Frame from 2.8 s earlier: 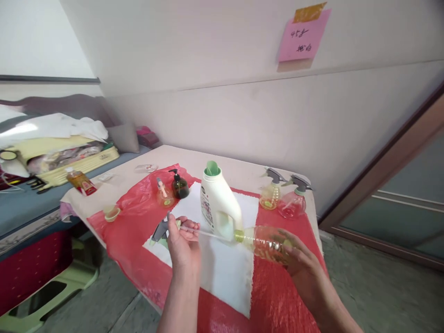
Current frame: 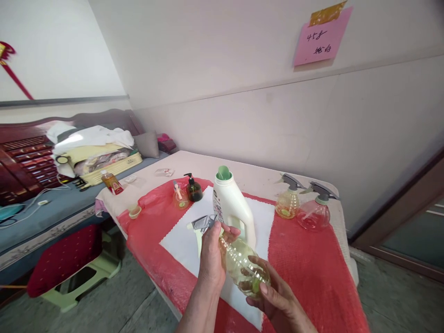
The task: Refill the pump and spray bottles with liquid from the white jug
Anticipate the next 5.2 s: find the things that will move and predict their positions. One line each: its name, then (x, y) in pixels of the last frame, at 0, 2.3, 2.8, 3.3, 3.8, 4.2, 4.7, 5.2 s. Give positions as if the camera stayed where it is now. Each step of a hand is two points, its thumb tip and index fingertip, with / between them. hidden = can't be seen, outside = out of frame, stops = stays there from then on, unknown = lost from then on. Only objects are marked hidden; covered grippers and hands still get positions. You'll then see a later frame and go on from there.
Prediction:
yellow ribbed spray bottle: (244, 266) (198, 215) (183, 211) (169, 208) stops
gray and green trigger spray head: (202, 225) (182, 224) (170, 207) (159, 192) stops
pink clear spray bottle: (314, 215) (314, 215) (314, 215) (314, 215) (314, 215) (315, 217) (276, 249) (256, 275)
gray and green trigger spray head: (323, 191) (323, 191) (323, 191) (323, 191) (323, 191) (333, 196) (259, 228) (231, 231)
left hand: (218, 221)/(226, 230) (199, 213)/(191, 213) unknown
right hand: (259, 278)/(250, 256) (292, 255)/(286, 254) (273, 254)/(267, 253) (283, 255)/(279, 254) (297, 257)/(293, 256) (319, 253)/(311, 258) (319, 248)/(297, 243) (277, 255)/(258, 259)

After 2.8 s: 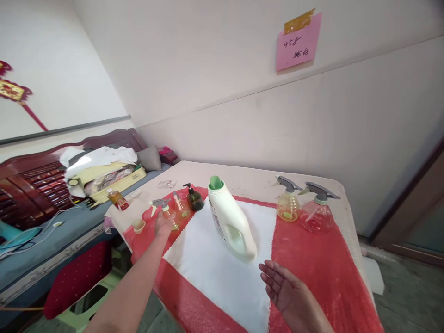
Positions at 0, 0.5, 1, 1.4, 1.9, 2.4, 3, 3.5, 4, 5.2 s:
yellow ribbed spray bottle: (183, 223) (171, 221) stops
gray and green trigger spray head: (170, 220) (159, 206) stops
pink clear spray bottle: (316, 216) (316, 216) (316, 216) (318, 218) (279, 256) (261, 286) (249, 280) (250, 280) (257, 276) (229, 160)
gray and green trigger spray head: (321, 191) (321, 191) (321, 191) (333, 196) (254, 237) (226, 241) (196, 246) (197, 244) (168, 248) (179, 239)
right hand: (272, 262)/(267, 261) (281, 263)/(277, 262) (295, 264)/(291, 263) (318, 258)/(310, 264) (314, 253)/(293, 249) (273, 263)/(255, 269) (267, 281)/(254, 260) (270, 274)/(252, 259) (279, 296)/(269, 258) (203, 165)/(211, 137)

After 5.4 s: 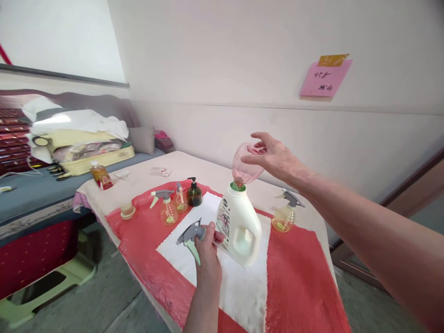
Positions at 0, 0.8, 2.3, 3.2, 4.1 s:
pink clear spray bottle: (248, 163) (285, 245) (265, 281) (263, 287) (219, 246)
gray and green trigger spray head: (190, 234) (191, 234) (242, 239) (236, 237) (207, 211)
left hand: (211, 222)/(211, 232) (202, 218)/(208, 229) (241, 234)/(249, 242) (244, 235)/(248, 245) (228, 241)/(208, 226)
right hand: (244, 158)/(251, 137) (308, 245)/(292, 231) (294, 278)/(271, 278) (286, 281)/(261, 272) (268, 280)/(267, 256)

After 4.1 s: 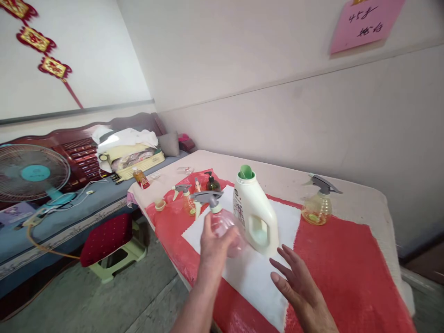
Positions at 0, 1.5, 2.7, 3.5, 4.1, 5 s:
pink clear spray bottle: (227, 231) (179, 219) stops
gray and green trigger spray head: (207, 198) (167, 204) stops
yellow ribbed spray bottle: (317, 208) (330, 203) (275, 266) (271, 268) (285, 268) (267, 163)
gray and green trigger spray head: (324, 185) (330, 182) (228, 229) (229, 227) (198, 230) (192, 224)
left hand: (233, 226)/(216, 214) (353, 212)/(324, 194) (252, 225)/(257, 231) (255, 226)/(257, 233) (215, 215)/(226, 220) (205, 209)/(216, 216)
right hand: (276, 267)/(283, 246) (407, 276)/(374, 274) (298, 281)/(290, 255) (304, 264)/(279, 253) (310, 269)/(298, 258) (263, 169)/(267, 143)

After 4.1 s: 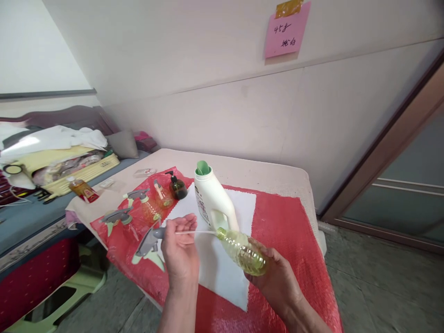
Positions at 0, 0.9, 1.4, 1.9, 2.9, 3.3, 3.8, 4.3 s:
yellow ribbed spray bottle: (243, 252) (214, 157) (197, 145) (240, 184) (238, 245) (239, 249) (240, 264) (229, 255)
gray and green trigger spray head: (151, 241) (146, 236) (144, 236) (150, 234) (188, 233) (191, 231) (189, 228) (180, 229)
left hand: (169, 219)/(184, 221) (160, 215)/(174, 219) (159, 215)/(173, 218) (164, 214)/(178, 218) (202, 219)/(219, 218) (206, 220)/(222, 220) (208, 220)/(222, 222) (199, 218)/(211, 221)
right hand: (260, 247)/(251, 239) (211, 164)/(214, 138) (189, 141)/(193, 119) (251, 185)/(255, 173) (256, 251)/(256, 235) (257, 250)/(252, 247) (255, 256)/(243, 244) (243, 275)/(243, 242)

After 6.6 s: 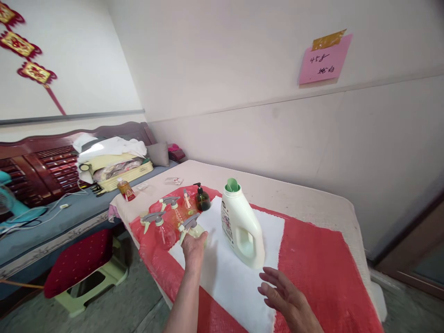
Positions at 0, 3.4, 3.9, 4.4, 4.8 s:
yellow ribbed spray bottle: (196, 236) (187, 231) stops
gray and green trigger spray head: (189, 222) (177, 214) stops
left hand: (204, 230)/(193, 227) (289, 290)/(286, 290) (253, 265)/(254, 256) (268, 280)/(266, 265) (267, 278)/(264, 264)

